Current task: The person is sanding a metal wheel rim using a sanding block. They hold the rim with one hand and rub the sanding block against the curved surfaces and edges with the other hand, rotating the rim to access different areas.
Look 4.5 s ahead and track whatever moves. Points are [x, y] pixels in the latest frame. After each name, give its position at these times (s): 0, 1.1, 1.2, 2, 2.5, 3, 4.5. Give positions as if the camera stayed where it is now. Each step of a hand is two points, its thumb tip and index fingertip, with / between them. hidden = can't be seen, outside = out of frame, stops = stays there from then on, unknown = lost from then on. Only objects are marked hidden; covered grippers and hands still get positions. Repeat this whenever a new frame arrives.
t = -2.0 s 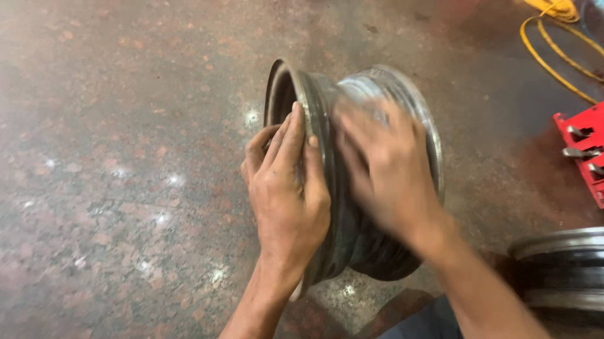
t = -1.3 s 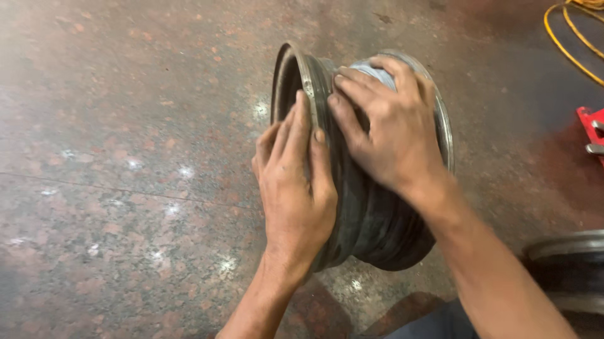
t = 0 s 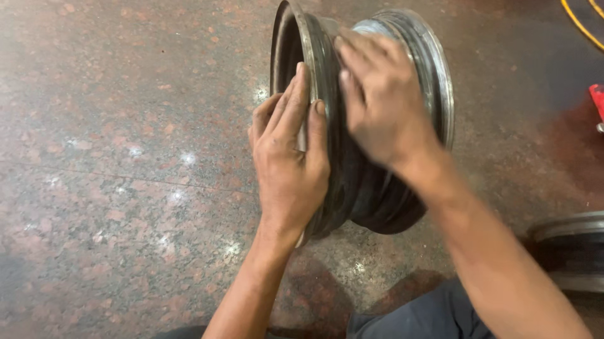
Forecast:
grey metal wheel rim: [357, 121] [353, 112] [351, 110] [361, 113] [379, 143] [399, 141] [375, 151]
folded maroon sandpaper: hidden [365, 137] [377, 127] [406, 75] [427, 39] [550, 158] [421, 69]
left hand: [317, 111]/[301, 70] [310, 114]/[295, 73] [305, 114]/[290, 73] [307, 130]/[289, 87] [416, 180]/[379, 148] [348, 67]/[322, 14] [398, 155]/[338, 123]
right hand: [345, 79]/[341, 47] [342, 136]/[366, 114] [356, 113]/[362, 101] [371, 111]/[371, 94] [414, 40]/[408, 28] [544, 150]/[543, 133] [407, 92]/[418, 58]

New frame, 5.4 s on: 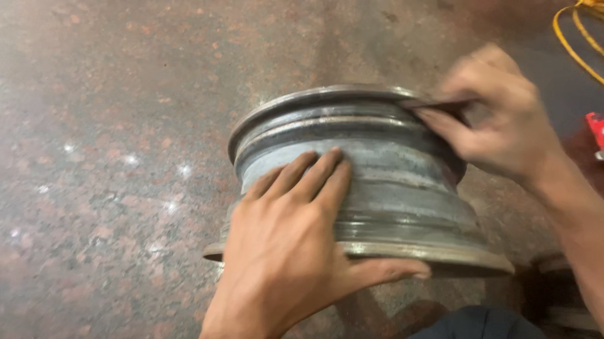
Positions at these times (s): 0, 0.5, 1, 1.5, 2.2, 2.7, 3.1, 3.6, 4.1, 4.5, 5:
grey metal wheel rim: [354, 179] [372, 181] [385, 177] [382, 176] [334, 155] [314, 148] [320, 138] [312, 146] [312, 147] [316, 149] [316, 148]
folded maroon sandpaper: [444, 105] [408, 104] [402, 89] [389, 80] [442, 120] [435, 162] [426, 152] [416, 156] [415, 138] [385, 83] [385, 71]
left hand: [426, 281]/[351, 170] [441, 280]/[357, 181] [466, 271]/[378, 186] [455, 273]/[371, 182] [332, 126]/[302, 78] [261, 104]/[270, 33] [327, 82]/[259, 43] [332, 118]/[258, 74] [337, 128]/[281, 77] [339, 169]/[301, 111] [335, 166]/[306, 116]
right hand: [405, 115]/[423, 104] [384, 118]/[403, 105] [385, 107]/[404, 91] [380, 99]/[397, 75] [424, 119]/[439, 104] [416, 152]/[431, 150] [408, 142]/[423, 142] [394, 136]/[412, 148] [394, 119]/[413, 129] [381, 86]/[393, 81] [380, 71]/[392, 61]

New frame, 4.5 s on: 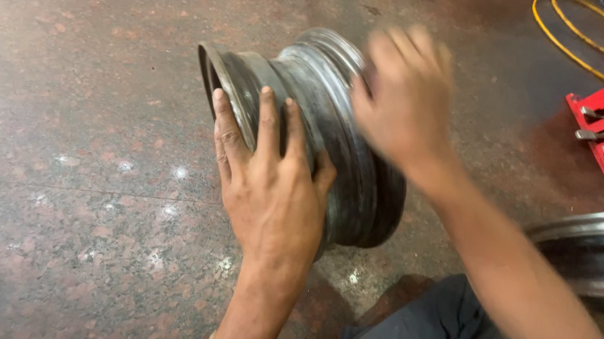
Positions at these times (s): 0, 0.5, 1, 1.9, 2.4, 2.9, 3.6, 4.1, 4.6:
grey metal wheel rim: [307, 143] [307, 142] [305, 138] [312, 141] [298, 132] [303, 132] [310, 142] [307, 144] [309, 148]
folded maroon sandpaper: [368, 77] [368, 65] [400, 94] [371, 47] [382, 96] [390, 102] [369, 58] [363, 52] [360, 57]
left hand: [330, 162]/[290, 108] [326, 159]/[295, 112] [323, 156]/[292, 114] [322, 168]/[292, 125] [324, 162]/[294, 123] [330, 165]/[302, 127] [340, 174]/[326, 148] [342, 167]/[305, 123] [340, 173]/[303, 125]
right hand: [365, 80]/[375, 75] [363, 65]/[374, 56] [377, 94]/[401, 91] [350, 54]/[362, 43] [377, 99]/[390, 98] [379, 95]/[394, 93] [360, 65]/[373, 54] [349, 61]/[358, 49] [354, 61]/[366, 56]

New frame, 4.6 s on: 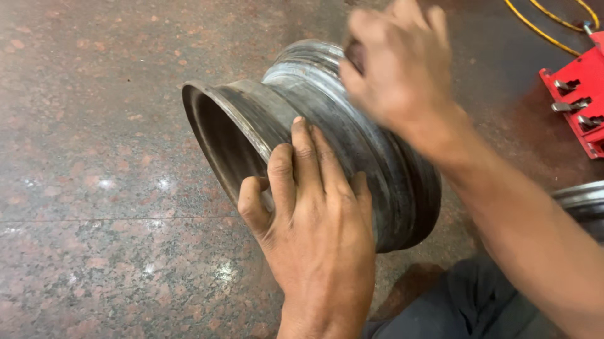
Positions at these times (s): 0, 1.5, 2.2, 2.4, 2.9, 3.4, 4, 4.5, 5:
grey metal wheel rim: [316, 155] [317, 155] [319, 165] [306, 156] [318, 152] [333, 171] [333, 173] [325, 165] [330, 170]
folded maroon sandpaper: [355, 55] [390, 77] [417, 130] [417, 142] [406, 100] [522, 187] [429, 171] [424, 167] hidden
left hand: [351, 178]/[308, 132] [359, 180]/[326, 136] [345, 158]/[304, 116] [348, 158]/[303, 117] [355, 159]/[316, 118] [362, 173]/[325, 130] [366, 137]/[320, 108] [344, 152]/[316, 121] [340, 158]/[323, 110]
right hand: [348, 59]/[362, 53] [367, 83]/[389, 70] [391, 118]/[414, 121] [392, 129]/[411, 137] [383, 95]/[404, 101] [484, 170]/[493, 168] [413, 175]/[424, 153] [410, 186]/[408, 165] [408, 175]/[400, 151]

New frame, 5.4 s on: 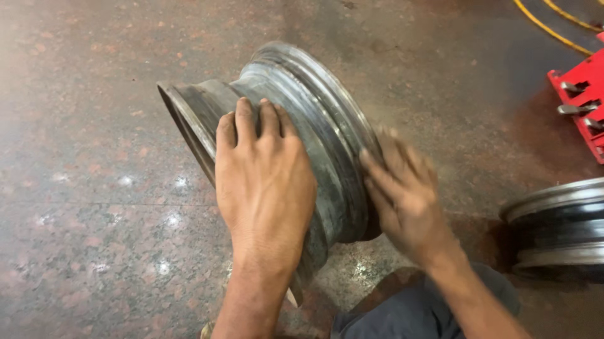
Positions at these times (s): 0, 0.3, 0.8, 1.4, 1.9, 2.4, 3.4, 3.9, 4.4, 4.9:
grey metal wheel rim: [276, 160] [281, 161] [283, 162] [276, 159] [276, 161] [273, 164] [262, 156] [267, 155] [276, 165] [268, 165]
folded maroon sandpaper: hidden hidden [365, 107] [378, 139] [351, 87] [383, 114] hidden hidden hidden hidden
right hand: [362, 166]/[354, 141] [345, 125]/[336, 104] [338, 120]/[331, 103] [348, 136]/[359, 128] [328, 91]/[337, 78] [364, 121]/[359, 110] [335, 147]/[333, 109] [346, 188]/[350, 140] [348, 209]/[361, 156] [335, 167]/[347, 122]

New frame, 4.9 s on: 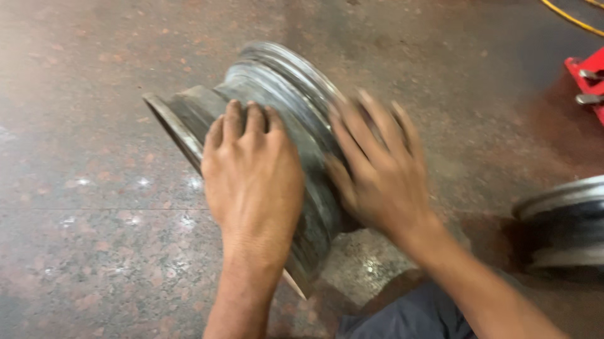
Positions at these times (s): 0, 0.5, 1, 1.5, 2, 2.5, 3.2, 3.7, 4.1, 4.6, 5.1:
grey metal wheel rim: [262, 158] [269, 154] [275, 161] [271, 152] [264, 155] [267, 149] [262, 144] [271, 147] [267, 146] [264, 139] [271, 141]
folded maroon sandpaper: hidden hidden hidden hidden hidden [363, 100] [354, 78] [364, 83] [376, 112] [380, 120] [381, 124]
left hand: [276, 135]/[267, 108] [282, 134]/[268, 105] [283, 135]/[272, 118] [270, 119]/[264, 121] [272, 124]/[260, 117] [283, 132]/[272, 115] [296, 138]/[280, 115] [295, 136]/[282, 127] [294, 146]/[280, 129] [291, 150]/[276, 115] [291, 151]/[279, 118]
right hand: [330, 159]/[340, 114] [317, 128]/[325, 89] [338, 137]/[331, 104] [357, 163]/[353, 134] [354, 169]/[351, 140] [349, 112]/[362, 80] [342, 80]/[352, 75] [341, 83]/[354, 76] [354, 104]/[364, 102] [359, 107]/[367, 108] [360, 112]/[371, 112]

